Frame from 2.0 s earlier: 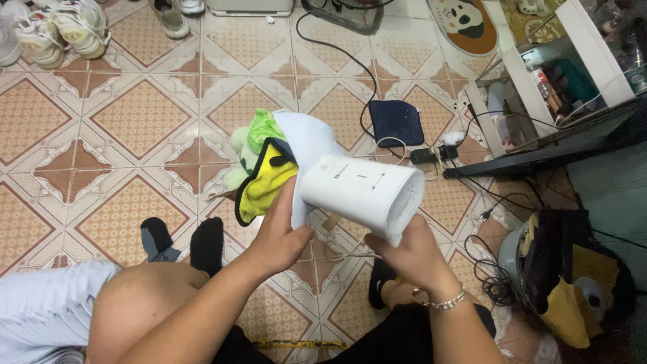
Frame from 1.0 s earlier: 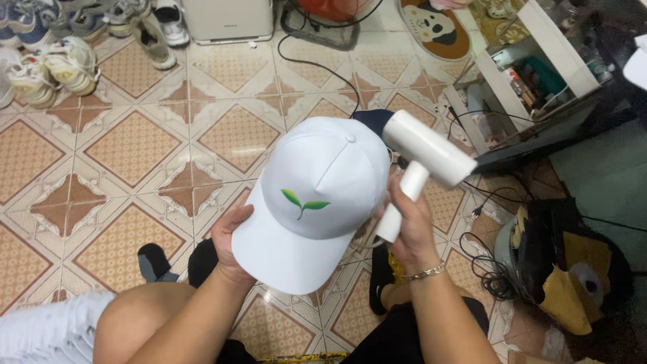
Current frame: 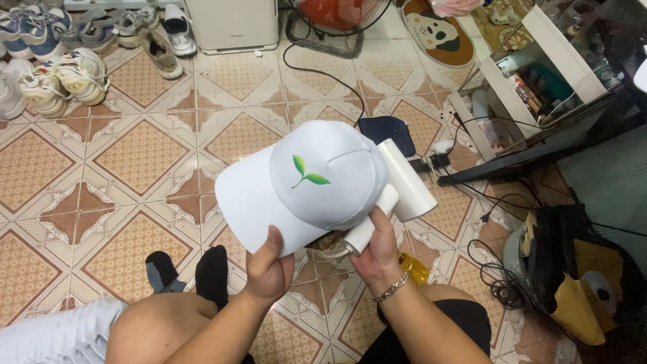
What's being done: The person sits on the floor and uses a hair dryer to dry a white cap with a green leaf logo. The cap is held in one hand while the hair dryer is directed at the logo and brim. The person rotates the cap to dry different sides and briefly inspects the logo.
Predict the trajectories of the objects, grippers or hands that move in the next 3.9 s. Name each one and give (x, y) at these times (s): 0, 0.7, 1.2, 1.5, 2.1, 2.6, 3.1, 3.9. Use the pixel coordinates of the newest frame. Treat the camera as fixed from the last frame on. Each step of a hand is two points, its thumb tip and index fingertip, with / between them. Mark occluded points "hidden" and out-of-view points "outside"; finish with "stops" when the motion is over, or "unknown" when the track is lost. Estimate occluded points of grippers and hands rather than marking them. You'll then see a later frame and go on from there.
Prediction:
white cap with green leaf logo, stuffed with cloths: (306, 183) (287, 180) (246, 165) (260, 176) (257, 177) (255, 177) (253, 182) (246, 181)
white hair dryer: (402, 184) (386, 190) (389, 172) (362, 189) (362, 189) (357, 192) (345, 199) (339, 206)
left hand: (272, 228)/(279, 199) (273, 209)/(280, 190) (228, 177)/(247, 186) (245, 180)/(253, 179) (246, 185)/(248, 178) (245, 190)/(239, 183) (260, 198)/(216, 182) (259, 198)/(213, 183)
right hand: (370, 201)/(356, 190) (349, 213)/(340, 205) (388, 205)/(372, 201) (361, 226)/(355, 216) (359, 229)/(355, 220) (353, 232)/(354, 225) (344, 238)/(346, 232) (339, 245)/(342, 245)

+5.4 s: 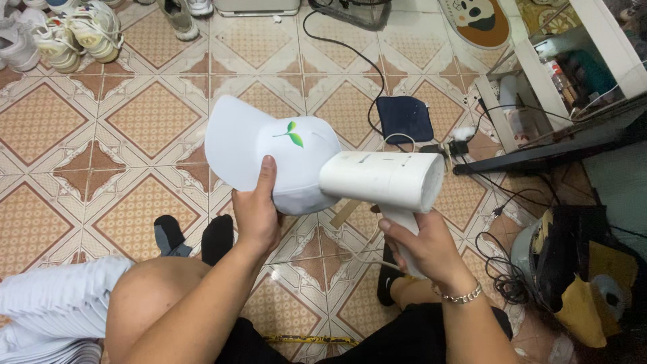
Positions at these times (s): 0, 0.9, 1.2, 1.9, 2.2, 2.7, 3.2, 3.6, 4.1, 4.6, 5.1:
white cap with green leaf logo, stuffed with cloths: (275, 157) (287, 166) (280, 160) (263, 154) (256, 156) (250, 154) (246, 151) (245, 153) (247, 151) (245, 145) (257, 151)
white hair dryer: (385, 184) (387, 173) (386, 176) (369, 182) (358, 188) (354, 177) (348, 193) (356, 181) (359, 170) (348, 189) (387, 161)
left hand: (266, 158)/(273, 153) (277, 168)/(278, 161) (271, 165)/(269, 157) (275, 169)/(233, 156) (274, 171)/(236, 158) (271, 172)/(220, 160) (266, 171)/(213, 161) (263, 176)/(214, 165) (261, 177)/(214, 163) (255, 173)/(209, 162) (254, 167)/(221, 159)
right hand: (384, 219)/(382, 209) (379, 215)/(377, 207) (379, 218)/(377, 211) (361, 225)/(365, 225) (352, 228)/(354, 224) (344, 222)/(346, 220) (342, 225)/(344, 222) (346, 221)/(346, 217) (347, 217)/(346, 211) (346, 224)/(348, 221) (374, 199)/(378, 198)

